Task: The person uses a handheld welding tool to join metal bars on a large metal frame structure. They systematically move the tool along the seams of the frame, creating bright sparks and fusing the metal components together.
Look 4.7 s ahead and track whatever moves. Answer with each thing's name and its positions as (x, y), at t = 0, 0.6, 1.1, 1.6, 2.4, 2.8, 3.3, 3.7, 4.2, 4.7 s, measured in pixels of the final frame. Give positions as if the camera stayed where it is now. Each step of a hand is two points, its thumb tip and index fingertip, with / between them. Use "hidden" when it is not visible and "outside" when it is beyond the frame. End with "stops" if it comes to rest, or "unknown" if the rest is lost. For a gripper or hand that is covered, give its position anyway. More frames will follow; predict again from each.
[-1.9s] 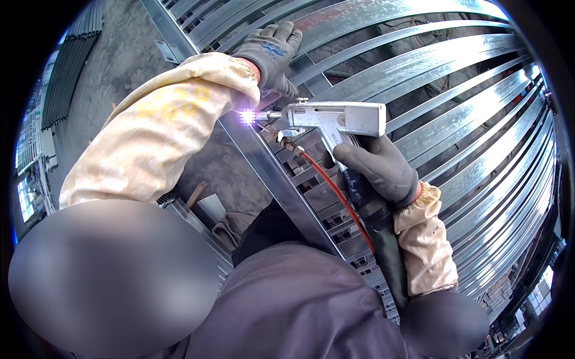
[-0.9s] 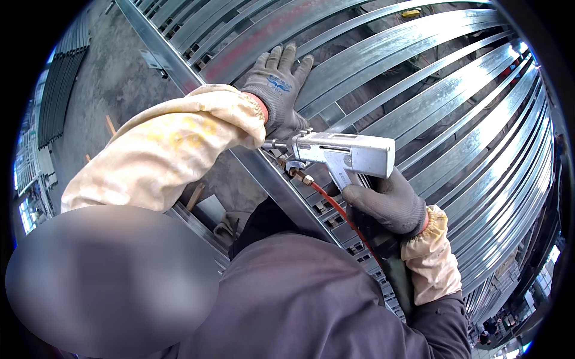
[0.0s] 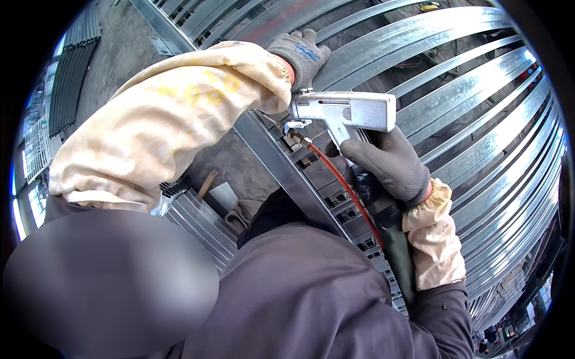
silver handheld laser welding gun: (341, 111) (336, 110) (336, 113) (339, 116) (342, 122) (345, 126) (347, 130) (349, 135) (352, 139) (356, 144)
left hand: (300, 87)/(315, 53) (300, 85)/(313, 55) (302, 89)/(312, 57) (303, 92)/(312, 58) (304, 95)/(313, 59) (305, 96)/(314, 56) stops
right hand: (345, 147)/(337, 120) (338, 143)/(333, 119) (338, 147)/(335, 123) (340, 151)/(336, 125) (345, 158)/(339, 132) (346, 163)/(341, 135) (349, 168)/(345, 140) (351, 171)/(347, 150) (355, 176)/(350, 151) (357, 183)/(353, 151)

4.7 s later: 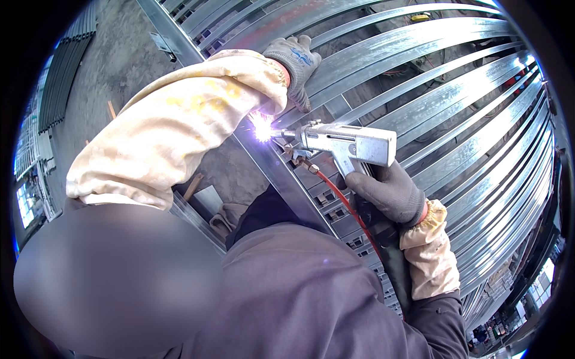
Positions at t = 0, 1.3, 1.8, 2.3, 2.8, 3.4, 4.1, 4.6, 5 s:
silver handheld laser welding gun: (347, 144) (353, 157) (375, 185) (370, 183) (384, 196) (387, 193) (362, 163) stops
left hand: (299, 103)/(306, 63) (301, 106)/(304, 63) (321, 114)/(326, 67) (324, 133)/(338, 75) (317, 130)/(338, 73) (312, 127)/(338, 73) (230, 130)/(237, 127) (232, 125)/(233, 128) (234, 125)/(234, 129)
right hand: (348, 179)/(343, 151) (355, 193)/(350, 162) (375, 223)/(372, 186) (370, 221)/(365, 190) (388, 232)/(380, 201) (389, 230)/(377, 204) (365, 196)/(354, 174) (366, 190)/(353, 169) (366, 195)/(354, 174)

